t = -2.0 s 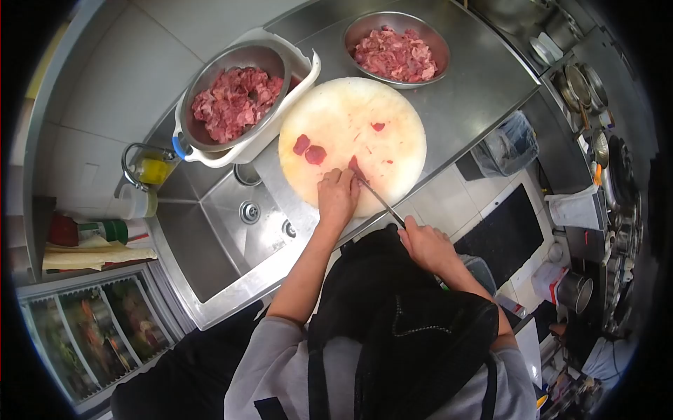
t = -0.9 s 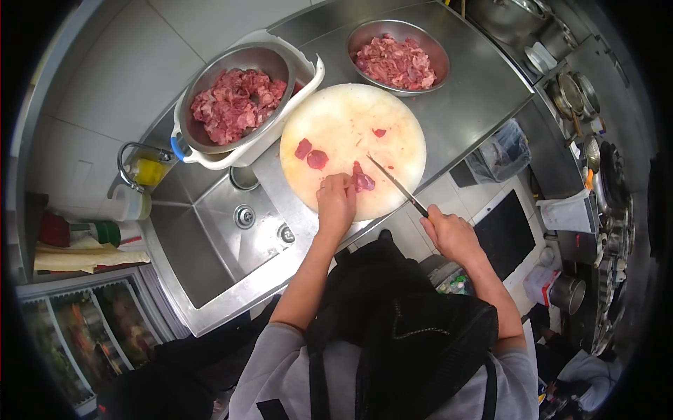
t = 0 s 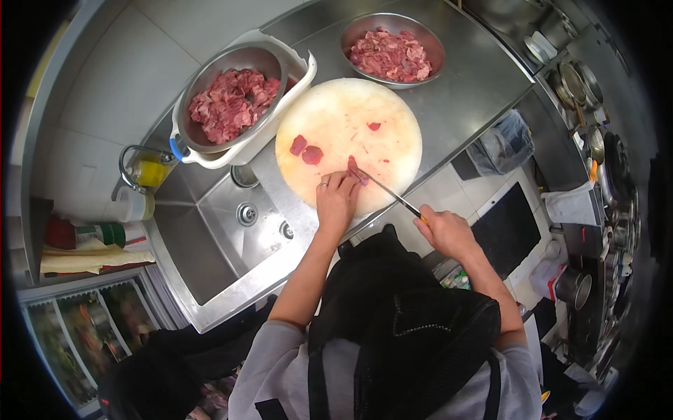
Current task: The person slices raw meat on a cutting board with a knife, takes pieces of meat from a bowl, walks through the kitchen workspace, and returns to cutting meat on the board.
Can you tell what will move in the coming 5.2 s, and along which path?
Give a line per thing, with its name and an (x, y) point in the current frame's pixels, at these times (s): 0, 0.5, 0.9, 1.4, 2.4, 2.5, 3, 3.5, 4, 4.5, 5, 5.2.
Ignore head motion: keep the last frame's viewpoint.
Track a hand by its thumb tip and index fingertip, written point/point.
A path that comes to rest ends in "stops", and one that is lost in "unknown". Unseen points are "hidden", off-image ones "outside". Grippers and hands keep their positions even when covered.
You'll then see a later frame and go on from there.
kitchen knife with yellow and black handle: (403, 202) (394, 208) (391, 207) (399, 210) (437, 183) (432, 183) (432, 172) (461, 181) (465, 166) (478, 172) (457, 163) (436, 155)
small fatty piece of raw meat: (359, 176) (354, 177) (353, 177) (348, 181) (329, 183) (329, 183) (335, 181) (376, 129) (380, 135) (387, 36) hidden hidden
lean dark red slice of meat: hidden hidden hidden (363, 173) (300, 144) (299, 141) (292, 148) stops
left hand: (358, 185)/(355, 180) (354, 184)/(351, 181) (353, 182)/(350, 179) (342, 186)/(342, 184) (336, 153)/(336, 152) (314, 145)/(315, 142) (343, 183)/(338, 171) (381, 129)/(383, 120) (377, 121)/(382, 116) (397, 34)/(383, 28) (235, 89)/(233, 83) (234, 84)/(231, 74)
right hand: (418, 223)/(427, 218) (409, 229)/(420, 225) (402, 227)/(413, 225) (415, 230)/(424, 228) (452, 216)/(462, 216) (449, 213)/(458, 213) (446, 200)/(456, 200) (469, 208)/(477, 211) (477, 195)/(482, 196) (485, 197)/(490, 198) (468, 186)/(476, 189) (449, 181)/(459, 184)

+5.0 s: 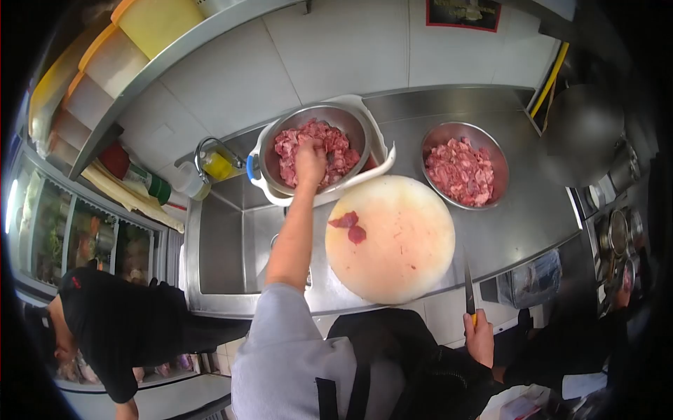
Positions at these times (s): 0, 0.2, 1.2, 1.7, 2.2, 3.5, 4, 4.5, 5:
kitchen knife with yellow and black handle: (469, 294) (454, 281) (443, 283) (453, 292) (456, 305) (456, 296) stops
flat tapered piece of raw meat: hidden hidden (344, 127) (406, 219) (415, 248) (415, 248) (413, 240) (404, 238) (409, 256)
small pink meat morsel: hidden hidden hidden hidden (394, 231) (365, 216) (362, 221) stops
left hand: (321, 149)/(321, 143) (321, 141)/(323, 131) (347, 121)/(350, 124) (414, 213)/(422, 209) (401, 229)/(400, 225) (377, 231)/(380, 223) (409, 240)/(410, 235) (402, 228)/(407, 231) (375, 256)/(381, 249)
right hand: (468, 316)/(474, 321) (453, 307)/(461, 312) (437, 311)/(446, 311) (446, 321)/(454, 323) (450, 331)/(457, 333) (452, 326)/(459, 326) stops

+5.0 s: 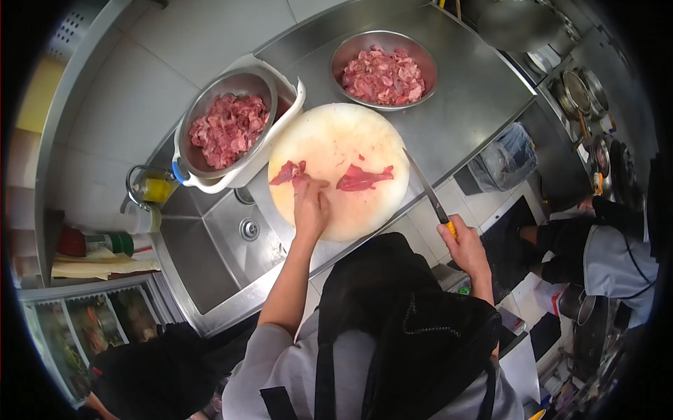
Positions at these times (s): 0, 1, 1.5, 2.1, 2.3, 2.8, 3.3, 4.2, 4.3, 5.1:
kitchen knife with yellow and black handle: (432, 196) (379, 216) (394, 203) (413, 191) (409, 186) (416, 195) (436, 192) (389, 204) (381, 198) (439, 194)
flat tapered piece of raw meat: (362, 178) (350, 189) (346, 191) (345, 190) (345, 192) (358, 184) (358, 156) (361, 169) (360, 169) (368, 163)
left hand: (326, 194)/(330, 184) (333, 202)/(320, 198) (331, 202)/(319, 199) (331, 201)/(320, 201) (329, 211)/(318, 208) (356, 195)/(350, 184) (356, 154)/(352, 147) (358, 183)/(355, 179) (357, 183)/(355, 181) (369, 169)/(373, 160)
right hand: (440, 229)/(448, 225) (399, 231)/(406, 223) (409, 216)/(415, 209) (419, 207)/(428, 202) (425, 210)/(435, 205) (432, 220)/(439, 216) (450, 221)/(455, 216) (400, 220)/(408, 218) (391, 218)/(400, 215) (446, 225)/(454, 226)

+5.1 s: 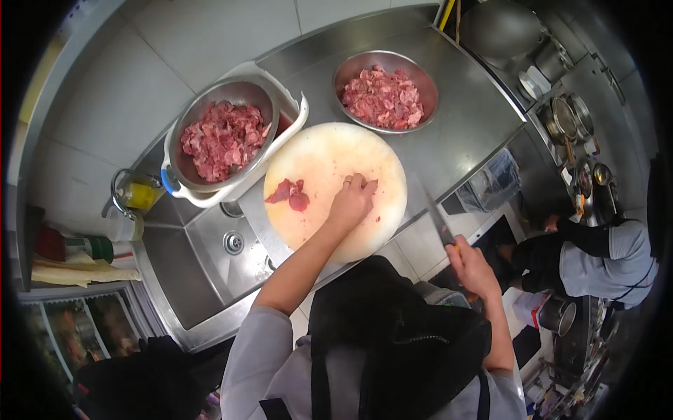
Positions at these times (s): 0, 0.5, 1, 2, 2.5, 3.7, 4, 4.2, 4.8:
kitchen knife with yellow and black handle: (439, 222) (457, 228) (427, 219) (418, 229) (417, 220) (405, 226) (408, 220) (402, 215) (407, 213)
flat tapered piece of raw meat: (369, 187) (359, 84) hidden hidden hidden hidden hidden hidden hidden
left hand: (369, 193)/(374, 185) (365, 98)/(361, 82) (209, 161)/(199, 155) (261, 146)/(257, 137) (232, 145)/(227, 118) (227, 144)/(208, 125) (206, 131)/(195, 124) (209, 138)/(195, 119) (236, 162)/(230, 151)
right hand: (445, 251)/(452, 251) (461, 252)/(466, 253) (436, 243)/(444, 245) (424, 254)/(433, 256) (424, 245)/(433, 246) (413, 253)/(423, 251) (415, 248)/(423, 247) (411, 243)/(420, 242) (415, 242)/(423, 239)

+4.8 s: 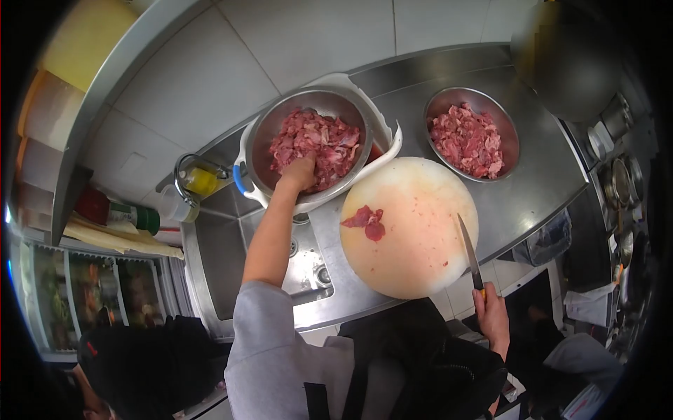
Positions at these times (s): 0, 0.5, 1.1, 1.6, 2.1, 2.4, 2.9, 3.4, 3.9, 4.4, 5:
kitchen knife with yellow and black handle: (474, 265) (479, 269) (476, 266) (478, 276) (488, 276) (493, 282) (489, 282) (492, 285) (494, 277) (499, 282) (503, 277)
long ragged piece of raw meat: hidden (351, 135) (366, 149) (378, 156) (431, 201) (435, 243) (436, 242) (435, 237) (432, 229) (426, 233) (446, 229)
left hand: (316, 175)/(310, 162) (349, 144)/(349, 137) (359, 131)/(361, 128) (368, 164)/(368, 149) (429, 187)/(420, 205) (404, 202)/(395, 203) (440, 261)/(446, 252) (449, 261)/(446, 242) (434, 240)/(440, 234) (424, 240)/(430, 234) (441, 236)/(440, 251)
right hand: (475, 295)/(482, 292) (479, 299)/(487, 297) (477, 293)/(485, 291) (478, 304)/(486, 303) (486, 305)/(493, 304) (490, 309)/(496, 308) (488, 308)/(494, 307) (491, 311)/(496, 310) (494, 303)/(500, 301) (498, 307)/(503, 305) (503, 301)/(507, 299)

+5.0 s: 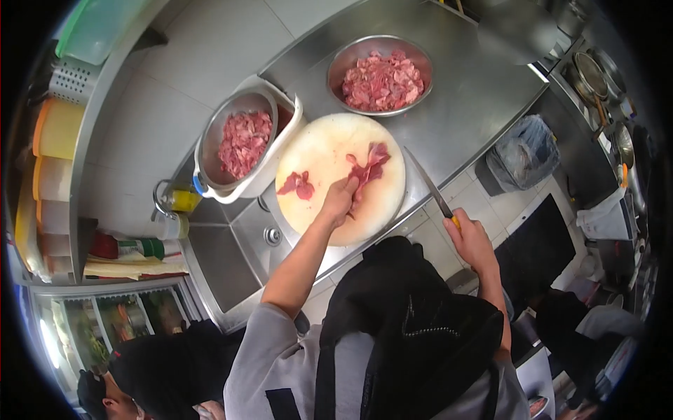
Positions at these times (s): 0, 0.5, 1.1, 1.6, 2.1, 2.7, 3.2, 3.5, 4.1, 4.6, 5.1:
kitchen knife with yellow and black handle: (437, 196) (404, 203) (386, 202) (389, 198) (381, 183) (387, 196) (378, 194) (390, 194) (396, 192) (409, 181) (373, 226)
long ragged piece of raw meat: (367, 168) (362, 178) (362, 180) (358, 180) (356, 183) (356, 184) (350, 189) (355, 191) (358, 184) (366, 169) (353, 183)
left hand: (356, 174)/(361, 189) (346, 197)/(347, 205) (354, 207)/(350, 212) (343, 210)/(341, 218) (340, 212)/(340, 217) (341, 218)/(337, 221) (345, 227)/(341, 231) (338, 228)/(334, 233) (348, 194)/(345, 185) (350, 175)/(348, 172) (342, 207)/(336, 205)
right hand: (447, 223)/(455, 221) (415, 223)/(426, 219) (411, 210)/(407, 202) (406, 206)/(409, 202) (395, 196)/(409, 196) (406, 201)/(410, 199) (393, 198)/(400, 195) (404, 201)/(413, 196) (412, 213)/(426, 215) (419, 206)/(431, 210) (387, 244)/(399, 241)

